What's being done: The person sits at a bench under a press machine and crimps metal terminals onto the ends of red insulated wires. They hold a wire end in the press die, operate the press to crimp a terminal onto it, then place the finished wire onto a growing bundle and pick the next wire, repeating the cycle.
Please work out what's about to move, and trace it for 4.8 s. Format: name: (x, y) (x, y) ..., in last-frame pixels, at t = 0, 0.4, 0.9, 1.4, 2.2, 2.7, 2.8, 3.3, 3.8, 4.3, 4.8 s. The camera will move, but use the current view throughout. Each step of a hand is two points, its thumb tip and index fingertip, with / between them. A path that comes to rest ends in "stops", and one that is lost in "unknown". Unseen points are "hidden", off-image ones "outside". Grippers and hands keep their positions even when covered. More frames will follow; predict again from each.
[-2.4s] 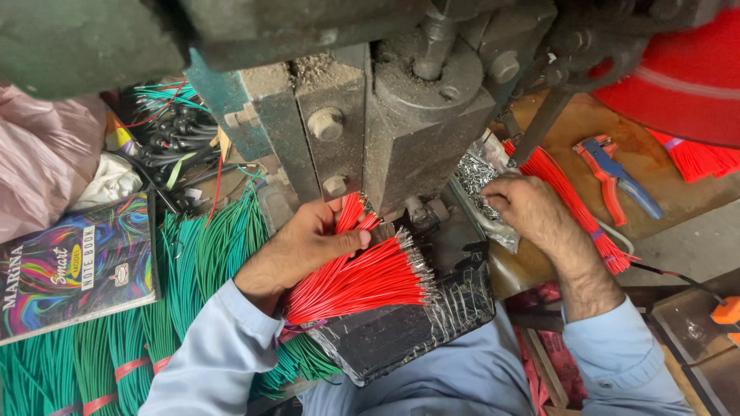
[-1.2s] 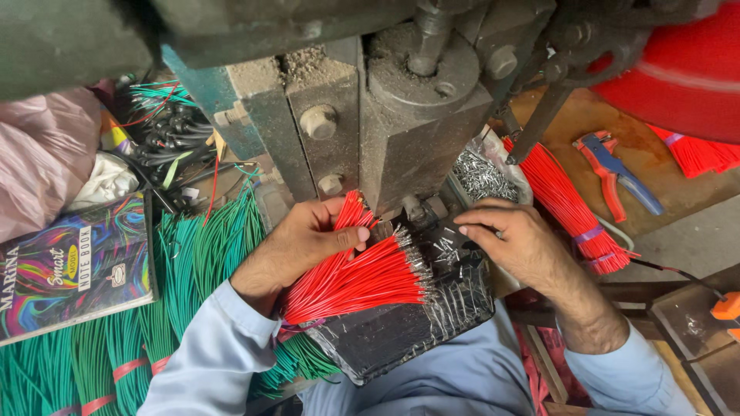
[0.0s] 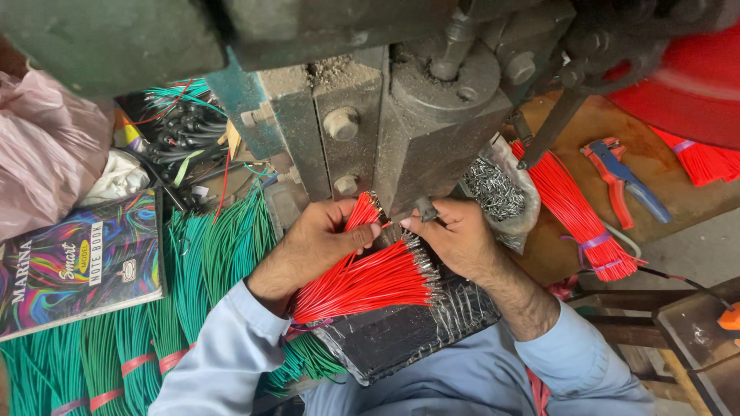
bundle of red insulated wires: (353, 281) (352, 281) (349, 282) (332, 288) (340, 287) stops
left hand: (377, 231)/(382, 230) (377, 232)/(376, 234) (378, 241)/(384, 236) (360, 228)/(358, 229) (373, 231)/(377, 228) (377, 232)/(382, 231) (376, 233)/(382, 230) (376, 231)/(381, 231) (376, 229)/(377, 235) (375, 227)/(379, 231) (376, 236)/(382, 233)
right hand: (408, 224)/(416, 224) (406, 222)/(413, 227) (416, 265)/(411, 244) (405, 285)/(408, 277) (439, 276)/(441, 264) (433, 227)/(431, 220) (431, 222)/(421, 215) (410, 225)/(413, 223) (414, 221)/(408, 218) (452, 233)/(447, 224) (455, 248)/(455, 239)

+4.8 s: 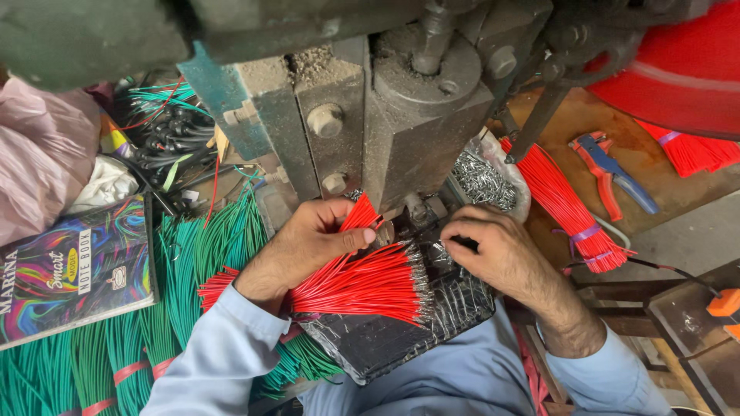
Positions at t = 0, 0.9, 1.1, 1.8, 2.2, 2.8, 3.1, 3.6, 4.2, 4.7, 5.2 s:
right hand: (449, 245)/(449, 236) (406, 220)/(409, 220) (403, 222)/(407, 223) (444, 236)/(443, 226) (440, 217)/(434, 213) (403, 225)/(410, 227) (401, 223)/(403, 219) (443, 249)/(437, 236) (431, 219)/(421, 212) (406, 222)/(411, 222) (428, 236)/(420, 231)

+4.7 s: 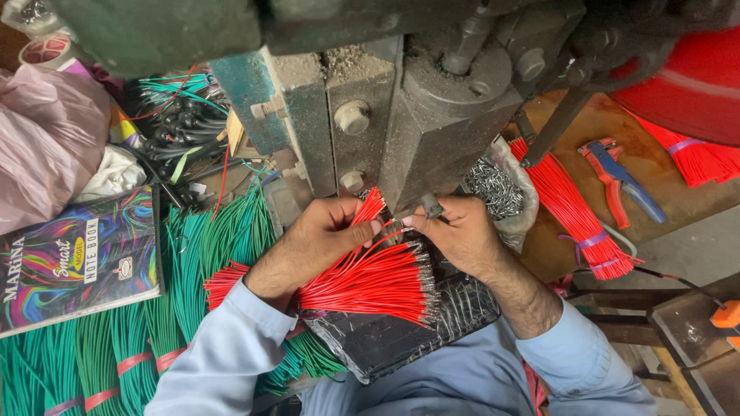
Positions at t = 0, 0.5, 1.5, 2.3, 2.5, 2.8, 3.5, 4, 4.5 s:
right hand: (411, 223)/(417, 223) (434, 238)/(425, 232) (409, 221)/(413, 222) (408, 221)/(410, 218) (406, 222)/(407, 220) (439, 244)/(430, 236) (453, 264)/(450, 256) (443, 222)/(437, 216) (407, 222)/(412, 224)

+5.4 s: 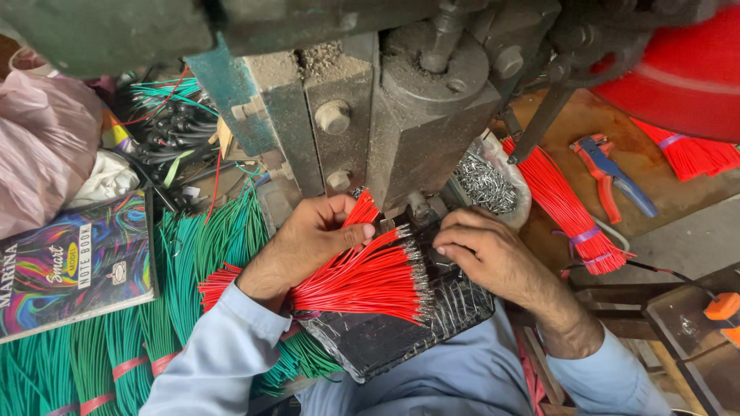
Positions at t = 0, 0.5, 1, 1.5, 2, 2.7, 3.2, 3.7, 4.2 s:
right hand: (443, 250)/(440, 244) (411, 222)/(409, 217) (410, 217)/(402, 211) (450, 242)/(443, 234) (430, 218)/(425, 213) (400, 220)/(404, 221) (443, 266)/(440, 258) (429, 218)/(421, 213) (414, 220)/(409, 205)

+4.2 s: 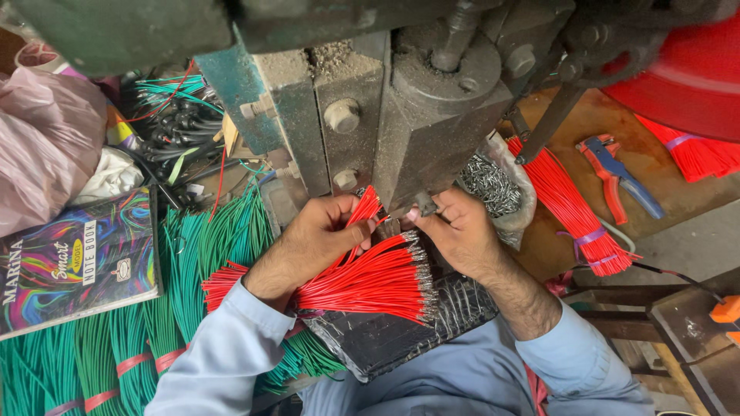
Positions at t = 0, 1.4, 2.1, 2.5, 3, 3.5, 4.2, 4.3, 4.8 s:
left hand: (368, 230)/(376, 229) (380, 244)/(381, 240) (367, 221)/(373, 223) (370, 229)/(375, 231) stops
right hand: (417, 219)/(412, 204) (446, 243)/(451, 233) (430, 236)/(425, 226) (413, 218)/(412, 216) (408, 218)/(410, 219) (411, 217)/(405, 213) (450, 263)/(453, 252) (448, 254)/(455, 246) (414, 216)/(411, 213)

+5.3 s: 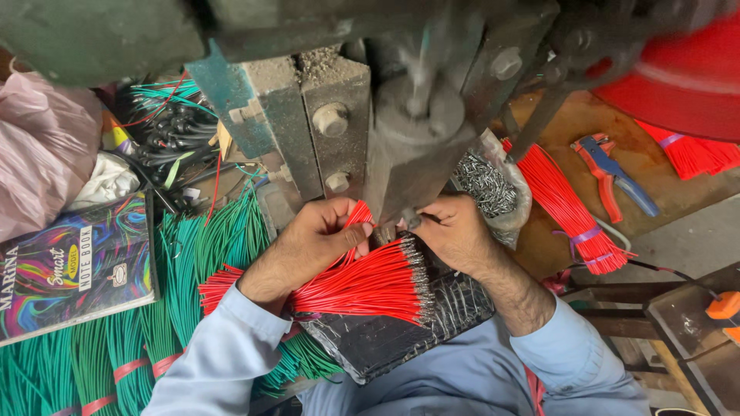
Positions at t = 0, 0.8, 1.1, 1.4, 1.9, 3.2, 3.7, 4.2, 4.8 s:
pinch of small metal terminals: hidden hidden hidden hidden hidden hidden (482, 185) (446, 258) (445, 259)
left hand: (371, 231)/(372, 235) (368, 227)/(373, 220) (369, 225)/(375, 219) (369, 231)/(374, 228) (369, 231)/(374, 229) (376, 238)/(375, 233) (377, 279)/(387, 253) (368, 252)/(378, 247) (368, 236)/(371, 239)
right hand: (404, 219)/(400, 216) (453, 266)/(456, 258) (442, 233)/(440, 224) (409, 221)/(411, 217) (414, 216)/(409, 196) (477, 201)/(468, 174) (489, 187)/(485, 179) (459, 261)/(450, 254) (458, 249)/(457, 241)

